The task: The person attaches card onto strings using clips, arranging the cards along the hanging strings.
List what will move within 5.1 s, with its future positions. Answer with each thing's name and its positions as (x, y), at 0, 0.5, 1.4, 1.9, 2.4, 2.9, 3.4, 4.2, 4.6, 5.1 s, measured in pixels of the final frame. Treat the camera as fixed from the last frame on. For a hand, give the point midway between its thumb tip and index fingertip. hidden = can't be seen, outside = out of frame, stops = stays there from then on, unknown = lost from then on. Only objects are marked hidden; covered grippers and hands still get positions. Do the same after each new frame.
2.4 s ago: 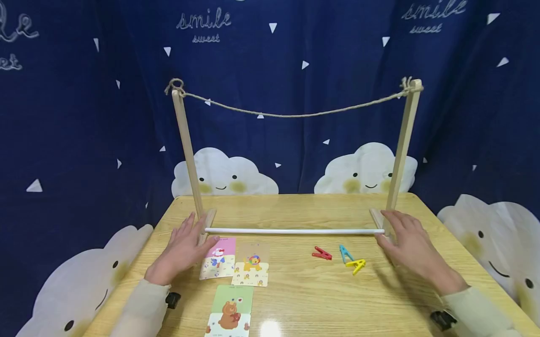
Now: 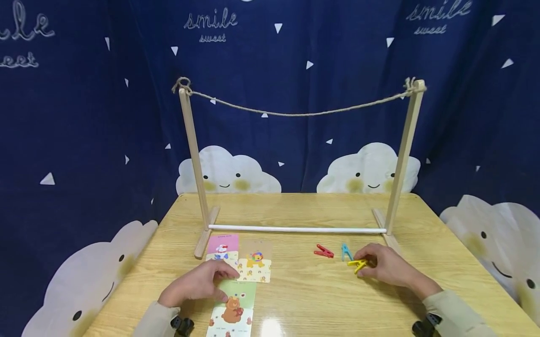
green bear card: (233, 310) (233, 310) (233, 310) (233, 310) (231, 314) (230, 315) (229, 313) (232, 286) (231, 268) (224, 235)
yellow clothespin: (358, 265) (359, 267) (361, 273) (362, 273) (361, 272) (363, 274) (358, 273) (349, 270) (349, 270) (331, 265)
left hand: (236, 288) (235, 289) (231, 289) (229, 290) (227, 293) (226, 294) (224, 288) (224, 264) (224, 248) (219, 216)
right hand: (357, 266) (357, 269) (358, 274) (358, 275) (358, 274) (360, 276) (355, 274) (347, 269) (343, 266) (328, 260)

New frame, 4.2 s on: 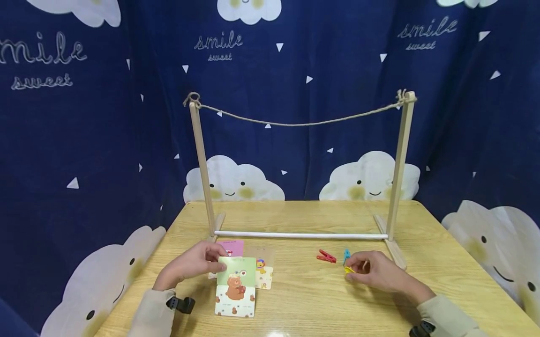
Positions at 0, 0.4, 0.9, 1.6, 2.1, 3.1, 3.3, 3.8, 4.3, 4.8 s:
green bear card: (236, 286) (235, 269) (229, 238) (233, 197) (233, 178) (230, 157) (230, 156) (235, 155) stops
yellow clothespin: (349, 271) (349, 272) (332, 267) (317, 260) (311, 251) (281, 181) (274, 167) (261, 136) (255, 109) (248, 109)
left hand: (229, 266) (229, 250) (225, 220) (224, 180) (225, 160) (221, 139) (221, 138) (226, 137) stops
right hand: (348, 271) (344, 268) (329, 263) (316, 256) (310, 246) (283, 180) (277, 165) (265, 132) (261, 105) (254, 103)

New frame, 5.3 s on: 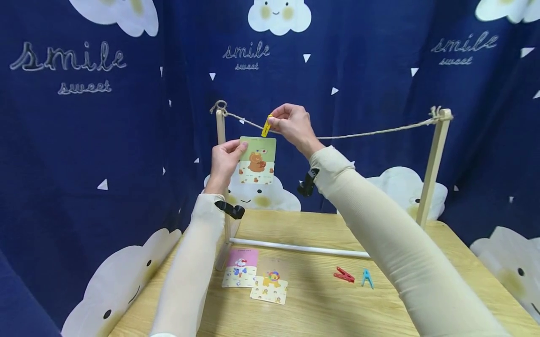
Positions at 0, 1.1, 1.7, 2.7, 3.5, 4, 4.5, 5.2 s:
yellow clothespin: (267, 126) (263, 131) (263, 131) (266, 138) stops
left hand: (249, 142) (252, 139) (252, 140) (247, 138) (267, 168) (281, 215) (285, 246) (280, 258)
right hand: (272, 120) (268, 125) (269, 125) (308, 144) (351, 210) (365, 240) (373, 259) (376, 274)

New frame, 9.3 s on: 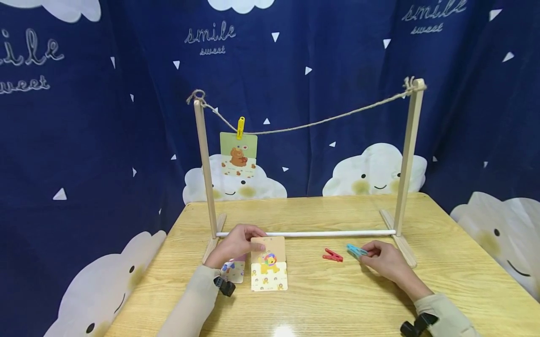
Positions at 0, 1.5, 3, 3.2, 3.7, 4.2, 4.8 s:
tan lion card: (268, 263) (277, 230) (276, 194) (277, 191) (278, 186) (279, 181) (281, 174)
blue clothespin: (356, 251) (358, 250) (346, 227) (341, 217) (326, 186) (319, 156) (302, 125)
left hand: (269, 242) (276, 216) (274, 178) (274, 176) (275, 170) (274, 163) (275, 157)
right hand: (363, 255) (365, 253) (350, 225) (345, 215) (334, 185) (324, 151) (308, 119)

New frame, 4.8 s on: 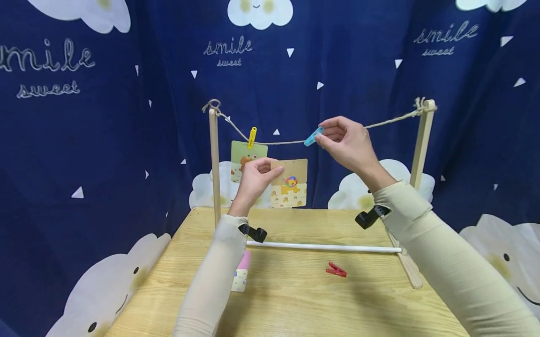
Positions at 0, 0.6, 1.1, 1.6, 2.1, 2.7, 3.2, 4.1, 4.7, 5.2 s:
tan lion card: (289, 183) (292, 178) (292, 178) (290, 179) (290, 177) (292, 175) stops
blue clothespin: (313, 137) (302, 123) (297, 130) (297, 136) (296, 141) stops
left hand: (284, 167) (288, 161) (288, 160) (286, 161) (286, 159) (287, 157) (288, 159) (277, 164) (270, 181) (265, 198)
right hand: (319, 132) (307, 117) (302, 124) (302, 128) (300, 134) (298, 137) (297, 138) (298, 139) (304, 137) (332, 156)

